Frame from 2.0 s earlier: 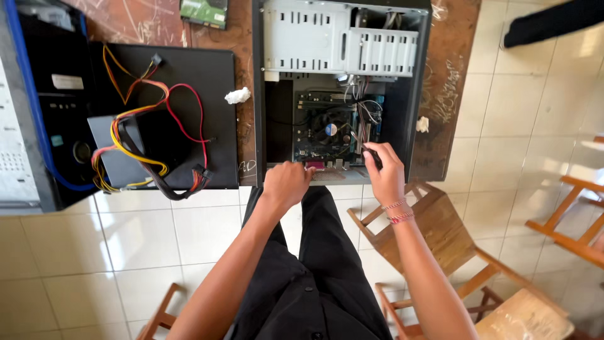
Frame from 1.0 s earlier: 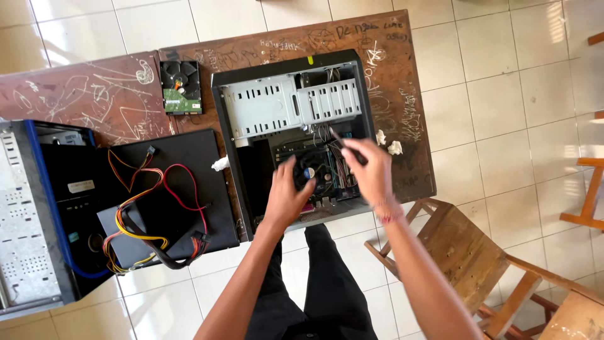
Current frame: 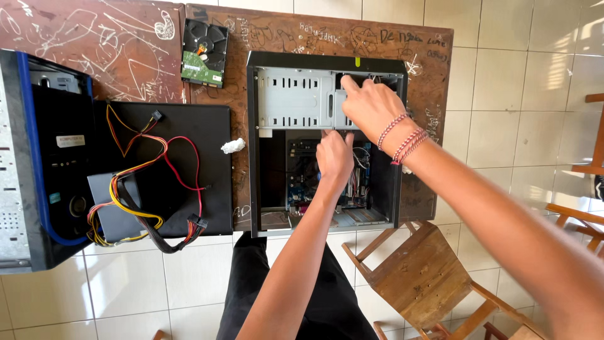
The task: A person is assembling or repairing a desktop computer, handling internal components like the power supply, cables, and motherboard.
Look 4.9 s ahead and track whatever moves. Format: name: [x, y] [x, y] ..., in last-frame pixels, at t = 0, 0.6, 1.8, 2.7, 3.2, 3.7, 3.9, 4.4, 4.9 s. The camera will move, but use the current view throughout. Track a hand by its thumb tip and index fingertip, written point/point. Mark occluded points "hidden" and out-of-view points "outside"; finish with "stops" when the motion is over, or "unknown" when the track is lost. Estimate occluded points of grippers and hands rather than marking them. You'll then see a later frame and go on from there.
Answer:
black-handled screwdriver: [356, 96] [348, 82] [358, 96] [372, 91] [375, 107] [369, 100] stops
left hand: [350, 135]/[341, 145] [360, 151]/[345, 165] [348, 120]/[350, 83] [346, 122]/[352, 86] [346, 124]/[351, 87] [346, 121]/[351, 82] [341, 122]/[341, 84] [340, 140]/[348, 114] [343, 138]/[349, 116]
right hand: [365, 106]/[362, 110] [374, 89]/[371, 101] [357, 94]/[368, 94] [358, 90]/[380, 98] [365, 108]/[375, 93] [365, 110]/[369, 95] [361, 101]/[377, 98] [370, 106]/[368, 98] [370, 102]/[376, 96]

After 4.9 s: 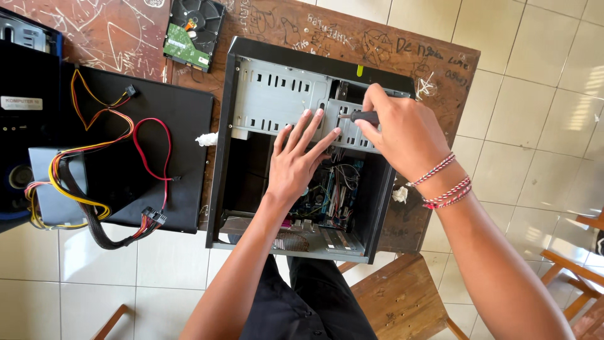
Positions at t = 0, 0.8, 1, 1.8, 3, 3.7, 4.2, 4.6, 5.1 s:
black-handled screwdriver: [362, 117] [360, 116] [351, 115] [352, 113] [317, 202] [300, 182] [300, 174] [301, 174] [359, 167]
left hand: [331, 155]/[341, 131] [330, 152]/[342, 131] [331, 152]/[342, 131] [333, 151]/[342, 130] [363, 85]/[327, 83] [361, 73]/[323, 77] [347, 98]/[336, 80] [341, 92]/[342, 72] [336, 172]/[352, 91]
right hand: [365, 121]/[372, 116] [364, 126]/[362, 111] [356, 110]/[373, 113] [363, 119]/[354, 110] [337, 162]/[329, 167] [309, 161]/[313, 156] [311, 154]/[317, 150] [309, 153]/[316, 149] [355, 177]/[350, 154]

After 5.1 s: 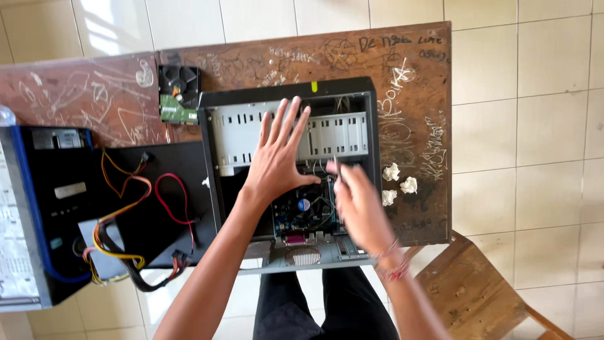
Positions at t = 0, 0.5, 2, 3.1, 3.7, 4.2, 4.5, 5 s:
black-handled screwdriver: [338, 174] [362, 85] [325, 59] [353, 80] [405, 49] [346, 165] [340, 148] [337, 141]
open black computer case: [293, 172] [293, 172] [303, 164] [302, 174] [302, 189] [290, 189] stops
left hand: [322, 183]/[308, 109] [322, 172]/[306, 114] [315, 157]/[319, 146] [301, 192]/[309, 195] [311, 188]/[331, 185] [317, 183]/[325, 103] [317, 179]/[323, 107] [315, 177]/[322, 106]
right hand: [335, 184]/[327, 164] [354, 80]/[341, 81] [313, 71]/[319, 83] [343, 86]/[329, 90] [405, 62]/[392, 39] [337, 167]/[330, 150] [336, 155]/[329, 145] [338, 150]/[332, 147]

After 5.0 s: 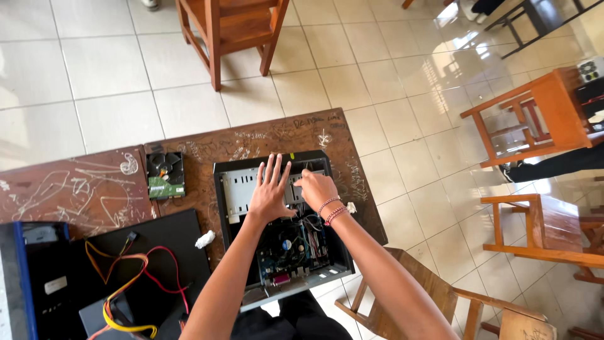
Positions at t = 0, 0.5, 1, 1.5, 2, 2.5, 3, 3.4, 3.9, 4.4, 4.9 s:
right hand: [304, 191]/[299, 190] [307, 189]/[302, 189] [293, 189]/[290, 187] [286, 177]/[285, 177] [292, 174]/[292, 172] [288, 171]/[286, 169] [294, 169]/[300, 171] [298, 174]/[304, 173] [299, 173]/[304, 171] [302, 176]/[307, 170] [294, 169]/[299, 166]

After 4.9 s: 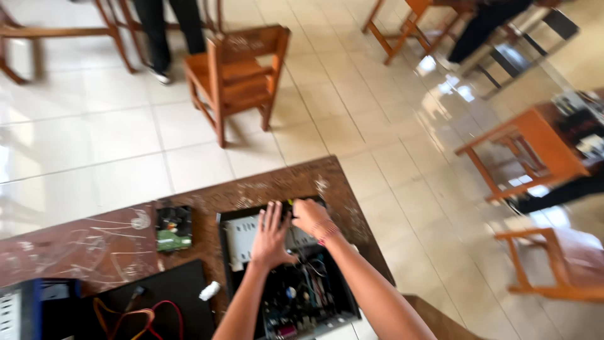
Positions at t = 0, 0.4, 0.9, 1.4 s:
right hand: [295, 218]/[299, 214] [294, 234]/[301, 221] [294, 241]/[295, 227] [297, 239]/[294, 227]

